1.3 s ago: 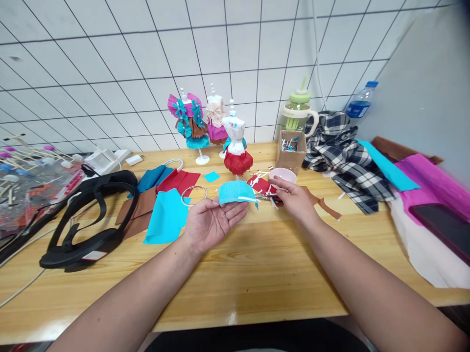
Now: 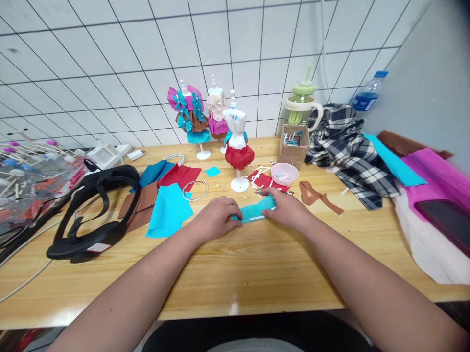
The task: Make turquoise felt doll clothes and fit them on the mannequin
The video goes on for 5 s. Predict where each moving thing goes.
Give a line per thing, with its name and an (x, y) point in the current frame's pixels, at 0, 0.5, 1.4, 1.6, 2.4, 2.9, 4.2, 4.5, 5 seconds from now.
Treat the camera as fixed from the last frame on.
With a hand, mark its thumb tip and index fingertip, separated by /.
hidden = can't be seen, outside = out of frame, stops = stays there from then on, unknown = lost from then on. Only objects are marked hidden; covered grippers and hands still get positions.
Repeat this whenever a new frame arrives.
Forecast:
turquoise felt strip: (253, 210) (255, 211) (251, 213) (249, 213) (249, 213) (249, 213) (247, 214) (244, 214) (243, 215)
brown felt strip: (320, 197) (310, 193) (248, 213) (256, 208) (266, 224) (254, 232) (245, 227) stops
left hand: (241, 224)/(244, 222) (239, 217)/(240, 214) (250, 218)/(257, 205) (239, 207)/(239, 208) (254, 240)/(251, 242) (241, 225)/(249, 227) (239, 223)/(242, 216) (235, 223)/(243, 216) (235, 222)/(243, 216)
right hand: (265, 212)/(261, 194) (311, 191)/(322, 199) (255, 217)/(262, 213) (269, 212)/(273, 210) (279, 222)/(266, 198) (248, 215)/(243, 233) (249, 226)/(249, 228) (249, 220)/(250, 223) (252, 219)/(252, 222)

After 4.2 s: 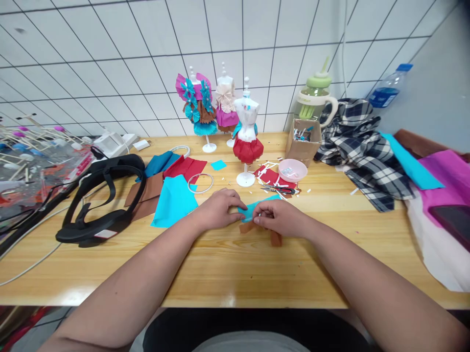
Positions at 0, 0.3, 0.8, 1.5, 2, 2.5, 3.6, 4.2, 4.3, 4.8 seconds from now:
turquoise felt strip: (254, 208) (250, 209) (249, 209) (250, 209) (251, 210) (254, 209) (264, 207) stops
brown felt strip: (263, 229) (263, 229) (263, 229) (249, 220) (253, 219) (256, 217) (269, 216) stops
left hand: (244, 218)/(247, 211) (240, 217)/(248, 211) (240, 216)/(248, 210) (247, 217)/(248, 210) (248, 221)/(248, 211) (245, 221)/(247, 210) (240, 220)/(257, 224) (241, 221)/(258, 224) (242, 222)/(257, 224) (252, 224)/(259, 218)
right hand: (255, 221)/(254, 223) (255, 215)/(255, 218) (257, 214)/(257, 217) (256, 213)/(257, 218) (256, 215)/(257, 210) (263, 215)/(267, 211) (280, 213)/(282, 211) (279, 208)/(281, 206) stops

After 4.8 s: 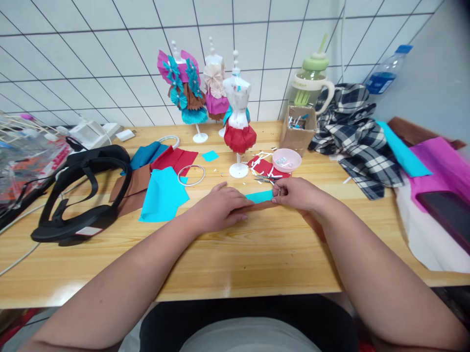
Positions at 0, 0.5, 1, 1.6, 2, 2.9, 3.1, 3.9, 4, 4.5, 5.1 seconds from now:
turquoise felt strip: (258, 198) (256, 195) (246, 196) (246, 191) (251, 182) (254, 198) (254, 198) (252, 199) (252, 200) (246, 205) (244, 204)
brown felt strip: (263, 205) (266, 203) (249, 204) (250, 201) (249, 196) (256, 219) stops
left hand: (245, 216)/(252, 210) (239, 212)/(252, 199) (236, 201)/(238, 197) (233, 194)/(235, 186) (239, 183)/(246, 197) (249, 198)/(253, 194) (247, 194)/(251, 191) (249, 194)/(248, 192) (248, 193)/(248, 191) (252, 198)/(246, 194) (249, 194)/(245, 197)
right hand: (274, 201)/(276, 198) (279, 199)/(288, 196) (255, 201)/(260, 201) (265, 196)/(265, 195) (259, 189)/(258, 188) (251, 190)/(258, 178) (251, 190)/(260, 184) (253, 189)/(254, 183) (254, 188)/(253, 182) (249, 193)/(247, 193) (250, 191)/(249, 191)

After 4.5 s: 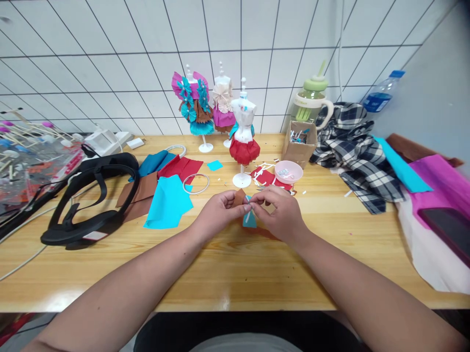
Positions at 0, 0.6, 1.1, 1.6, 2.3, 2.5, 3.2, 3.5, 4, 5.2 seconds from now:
turquoise felt strip: (250, 215) (248, 214) (245, 215) (243, 214) (242, 214) (242, 214) (243, 218) (243, 220) (243, 224) (249, 211)
brown felt strip: (260, 232) (260, 232) (255, 233) (252, 231) (252, 231) (252, 231) (252, 232) (252, 232) (253, 233) (242, 200)
white tape backing strip: (248, 214) hidden hidden hidden hidden hidden hidden hidden hidden (254, 200)
left hand: (256, 209)/(250, 204) (253, 204)/(249, 207) (250, 203)/(242, 208) (248, 201)/(241, 207) (246, 199)/(239, 206) (246, 200)/(239, 207) (247, 204)/(241, 208) (245, 205)/(240, 210) (246, 209)/(243, 214) (251, 209)/(245, 212)

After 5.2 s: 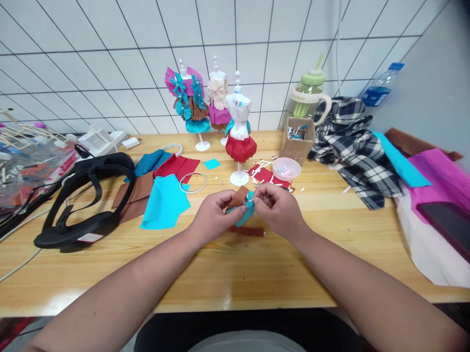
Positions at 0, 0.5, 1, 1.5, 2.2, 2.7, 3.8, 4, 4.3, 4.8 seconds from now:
turquoise felt strip: (246, 210) (248, 214) (236, 195) (255, 196) (257, 198) (216, 172) (225, 174) (227, 176) stops
brown felt strip: (239, 198) (242, 197) (240, 226) (244, 197) (250, 214) (220, 196) (238, 197) stops
white tape backing strip: (250, 198) (267, 186) (293, 230) (293, 230) hidden hidden hidden hidden hidden hidden
left hand: (247, 208)/(242, 211) (245, 210)/(241, 208) (232, 191)/(237, 180) (251, 210)/(254, 206) (235, 206)/(248, 189) (202, 169)/(200, 169) (209, 169)/(208, 171) (210, 170)/(210, 170) (208, 169)/(209, 169) (202, 163)/(211, 165)
right hand: (256, 202)/(256, 203) (269, 188)/(270, 189) (279, 187)/(271, 183) (260, 186)/(254, 191) (260, 205)/(256, 208) (249, 199)/(234, 185) (248, 206)/(244, 181) (252, 206)/(244, 189) (252, 206)/(246, 194) (248, 204)/(246, 195)

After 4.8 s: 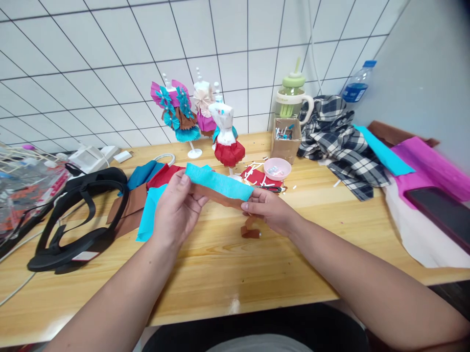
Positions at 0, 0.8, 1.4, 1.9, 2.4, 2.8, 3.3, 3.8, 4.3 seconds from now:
turquoise felt strip: (219, 183) (223, 187) (230, 189) (235, 189) (230, 186) (226, 182) (220, 194) (229, 193) (242, 228)
brown felt strip: (231, 201) (235, 201) (237, 203) (237, 201) (236, 200) (236, 199) (240, 200) stops
left hand: (190, 172)/(200, 173) (229, 192)/(231, 189) (232, 197)/(230, 192) (232, 198)/(230, 199) (225, 191)/(234, 193) (218, 188)/(220, 188) (239, 207)/(241, 200) (251, 219)/(252, 215) (249, 216)/(246, 211)
right hand: (240, 207)/(238, 199) (240, 207)/(243, 201) (241, 208)/(245, 196) (241, 204)/(249, 190) (242, 204)/(248, 188) (241, 207)/(247, 189) (246, 201)/(253, 194) (249, 203)/(245, 192) (258, 192)/(253, 180)

